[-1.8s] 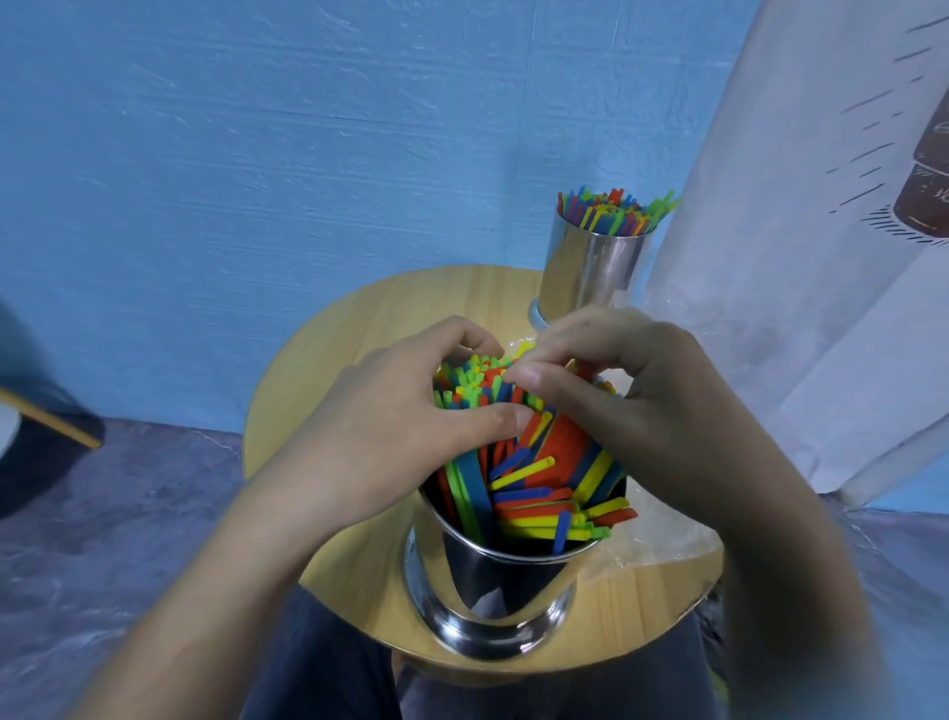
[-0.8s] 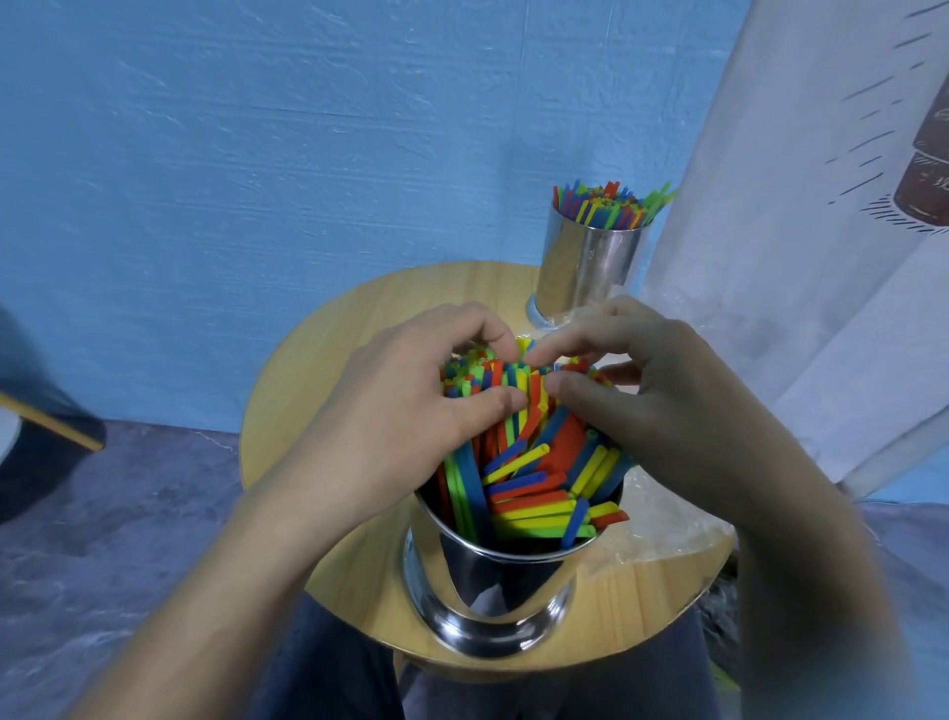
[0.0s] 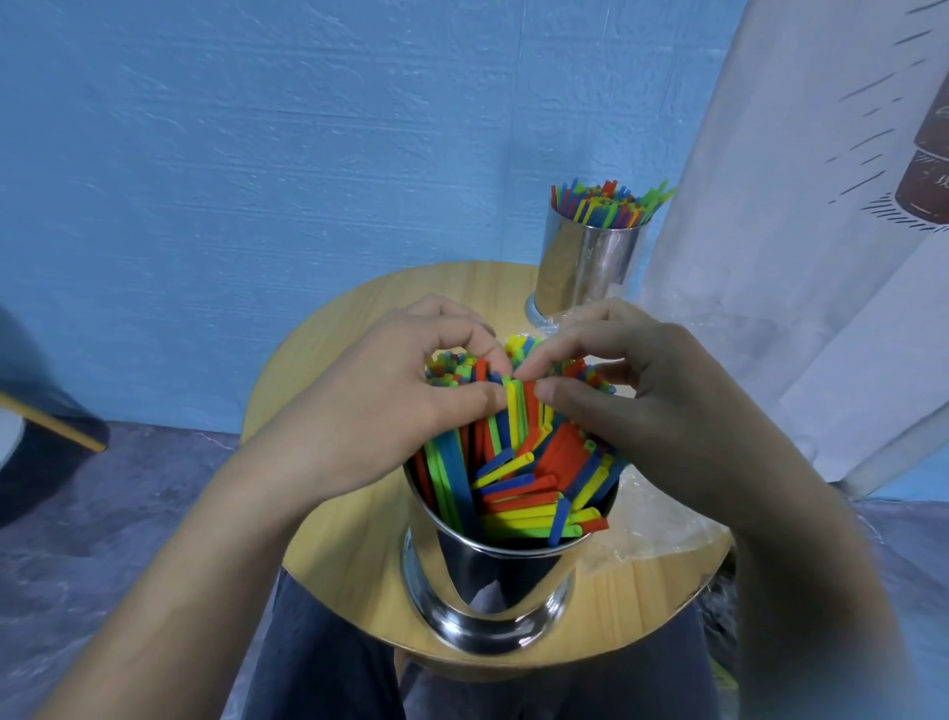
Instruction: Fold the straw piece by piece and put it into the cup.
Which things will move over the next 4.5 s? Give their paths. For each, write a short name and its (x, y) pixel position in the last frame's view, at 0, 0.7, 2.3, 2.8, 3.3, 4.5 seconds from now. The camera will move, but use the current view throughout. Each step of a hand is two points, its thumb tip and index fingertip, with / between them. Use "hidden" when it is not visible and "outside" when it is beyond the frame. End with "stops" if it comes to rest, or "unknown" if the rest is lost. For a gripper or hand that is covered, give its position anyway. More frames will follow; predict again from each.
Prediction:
green straw: hidden (527, 374) (497, 274) (546, 310) (598, 349) hidden
yellow straw: hidden hidden hidden hidden (478, 373) (582, 273)
left hand: (512, 400)/(514, 388) (525, 381)/(520, 375) (357, 235)/(357, 237) unknown
right hand: (534, 378)/(517, 375) (544, 380)/(533, 375) (611, 312)/(607, 300) unknown

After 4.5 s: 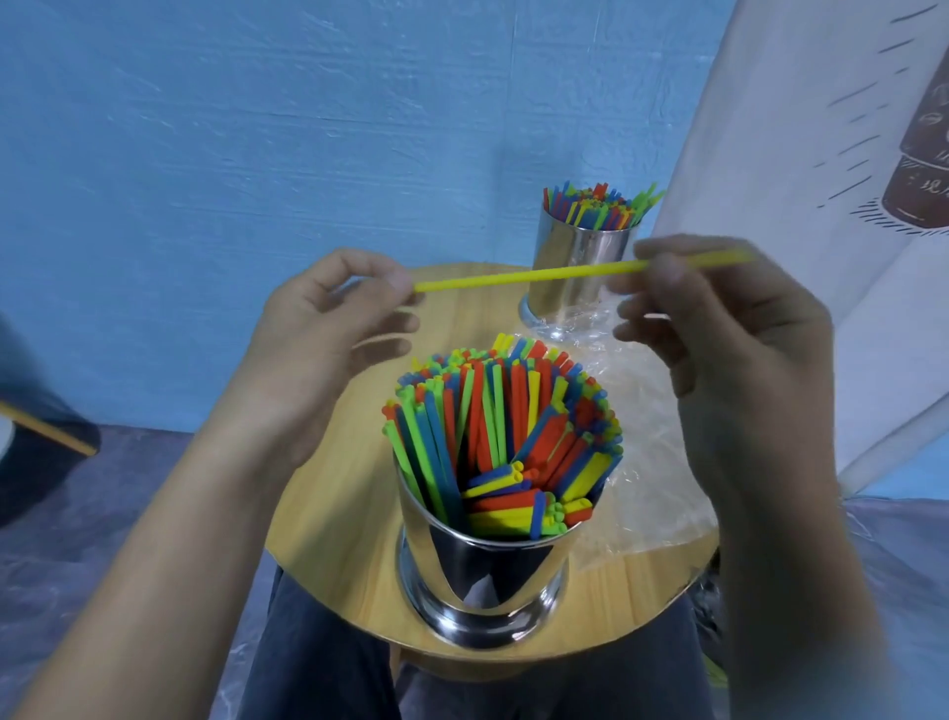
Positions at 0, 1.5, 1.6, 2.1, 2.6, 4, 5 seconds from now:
left hand: (407, 280)/(405, 287) (523, 368)/(517, 362) (521, 372)/(516, 365) (534, 374)/(535, 352) (521, 372)/(517, 371) (379, 146)/(374, 139) (346, 219)/(331, 218)
right hand: (660, 264)/(638, 260) (563, 355)/(534, 361) (559, 355)/(539, 365) (565, 353)/(556, 366) (559, 354)/(555, 370) (559, 349)/(526, 338) (584, 313)/(554, 320)

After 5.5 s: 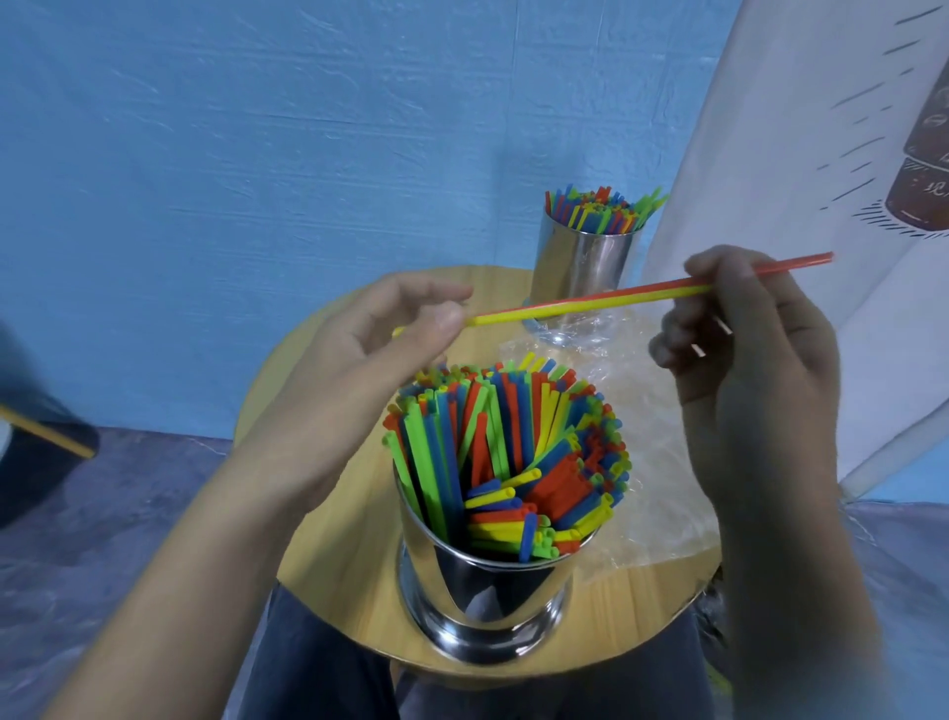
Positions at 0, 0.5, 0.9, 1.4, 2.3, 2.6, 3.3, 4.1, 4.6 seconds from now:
pair of red and yellow straws: (615, 297) (630, 321) (628, 306) (623, 353) (574, 397) hidden hidden hidden hidden
left hand: (464, 319)/(469, 304) (490, 389)/(488, 368) (492, 356)/(490, 369) (512, 460)/(484, 304) (506, 403)/(478, 345) (539, 410)/(509, 335) (546, 398)/(482, 375) (541, 395)/(527, 377) (505, 423)/(479, 385)
right hand: (722, 267)/(685, 276) (729, 257)/(693, 283) (698, 263)/(660, 282) (674, 261)/(653, 310) (572, 346)/(574, 287) (578, 354)/(548, 353) (573, 370)/(536, 414) (574, 364)/(538, 360) (563, 380)/(538, 367)

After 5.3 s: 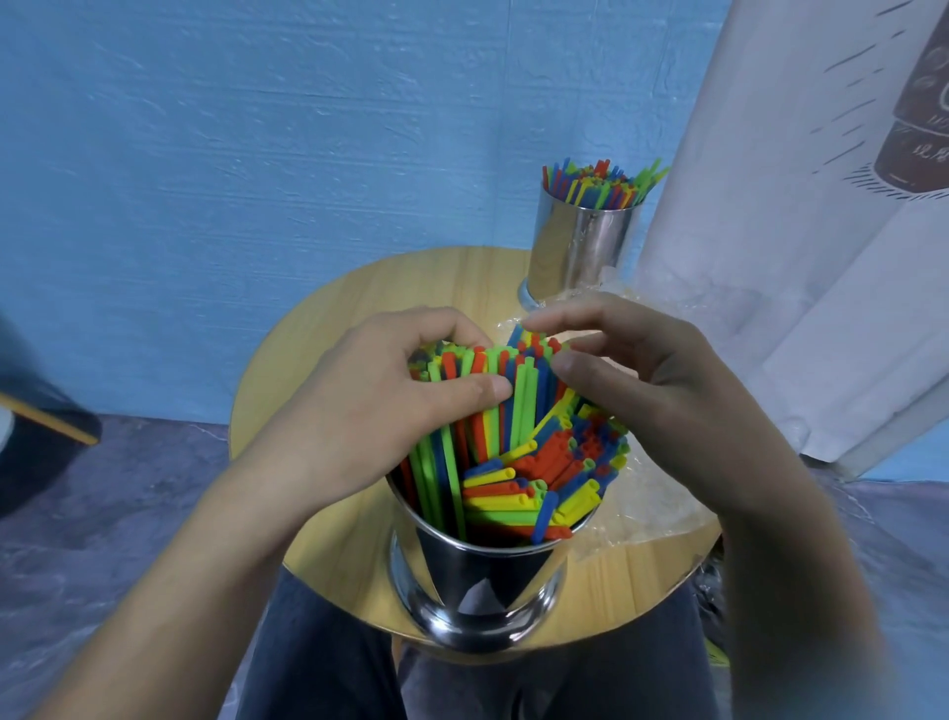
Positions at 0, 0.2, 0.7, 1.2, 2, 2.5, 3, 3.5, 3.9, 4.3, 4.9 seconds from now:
blue straw: hidden hidden hidden (507, 390) (447, 263) (530, 302) (616, 341) (534, 397) hidden hidden hidden
left hand: (523, 379)/(500, 370) (529, 393)/(512, 375) (539, 378)/(518, 380) (531, 347)/(530, 350) (320, 182)/(308, 178) (535, 382)/(510, 282) (518, 386)/(498, 356) (535, 371)/(504, 362) (543, 377)/(511, 363) (541, 375)/(524, 354) (536, 371)/(522, 347)
right hand: (557, 347)/(529, 336) (557, 355)/(525, 361) (560, 357)/(531, 363) (568, 350)/(538, 346) (559, 351)/(533, 343) unknown

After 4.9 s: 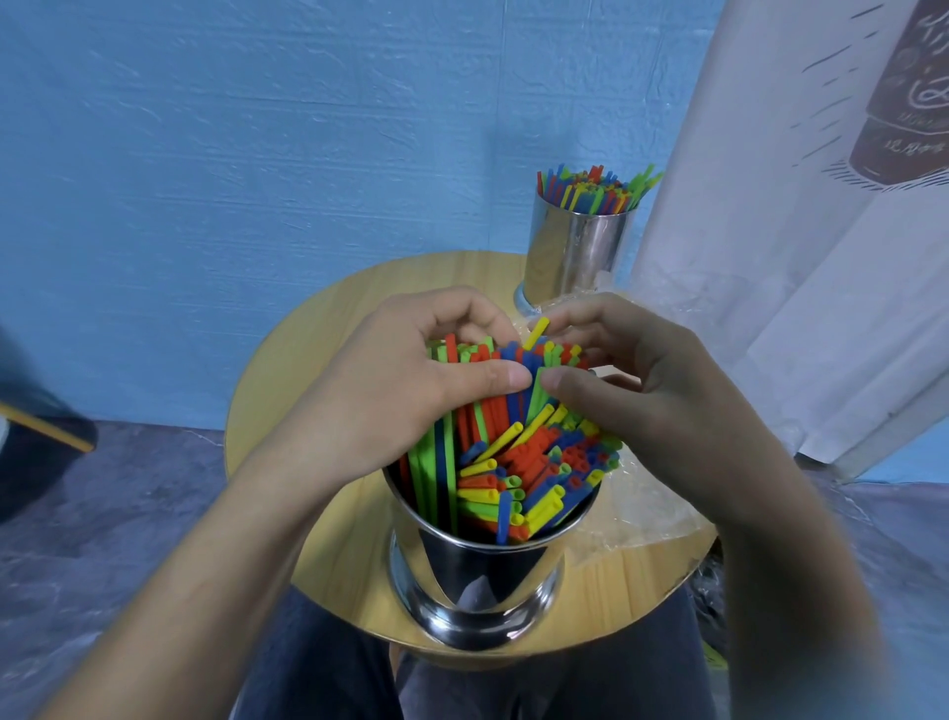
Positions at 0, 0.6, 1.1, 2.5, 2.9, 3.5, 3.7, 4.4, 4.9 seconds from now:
blue straw: hidden (502, 372) (431, 278) (573, 354) (512, 406) hidden hidden hidden hidden
left hand: (530, 377)/(515, 352) (504, 295)/(517, 289) (334, 177)/(343, 180) (511, 385)/(499, 347) (509, 369)/(484, 345) (511, 383)/(463, 306) (545, 408)/(510, 332) (522, 392)/(498, 372) (516, 387)/(506, 358)
right hand: (544, 371)/(543, 338) (551, 366)/(538, 330) (560, 361)/(522, 352) (635, 273)/(624, 252) (536, 343)/(526, 357) (553, 401)/(528, 367) (557, 390)/(519, 366) (536, 377)/(510, 368) (551, 371)/(529, 358)

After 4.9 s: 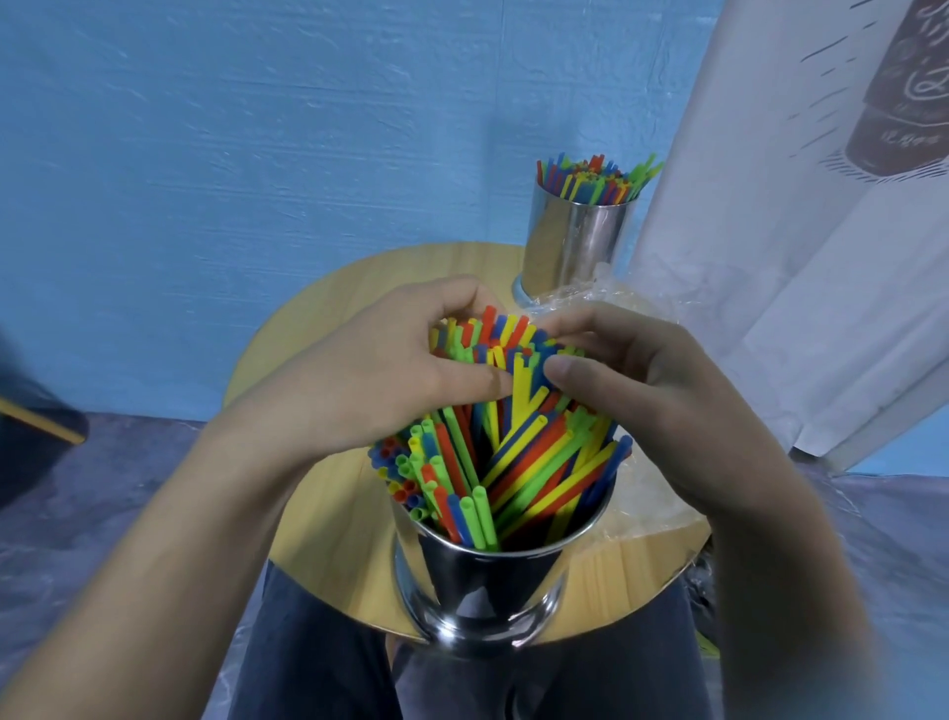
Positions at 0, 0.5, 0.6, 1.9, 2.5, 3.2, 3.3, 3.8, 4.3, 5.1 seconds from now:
green straw: hidden hidden hidden (528, 354) (532, 356) (426, 235) (483, 245) (672, 306) (526, 423) (538, 417)
left hand: (518, 377)/(508, 348) (520, 383)/(530, 339) (518, 378)/(528, 346) (535, 300)/(534, 252) (545, 308)/(558, 294) (324, 150)/(318, 146) (344, 177)/(339, 175) (489, 363)/(518, 339) (521, 378)/(530, 344) (534, 366)/(519, 365)
right hand: (554, 361)/(531, 348) (556, 361)/(534, 341) (558, 361)/(537, 338) (524, 352)/(529, 360) (525, 359)/(538, 365) (549, 335)/(531, 334) (584, 302)/(570, 300) (771, 237)/(737, 255) (553, 344)/(551, 352) (579, 341)/(541, 352)

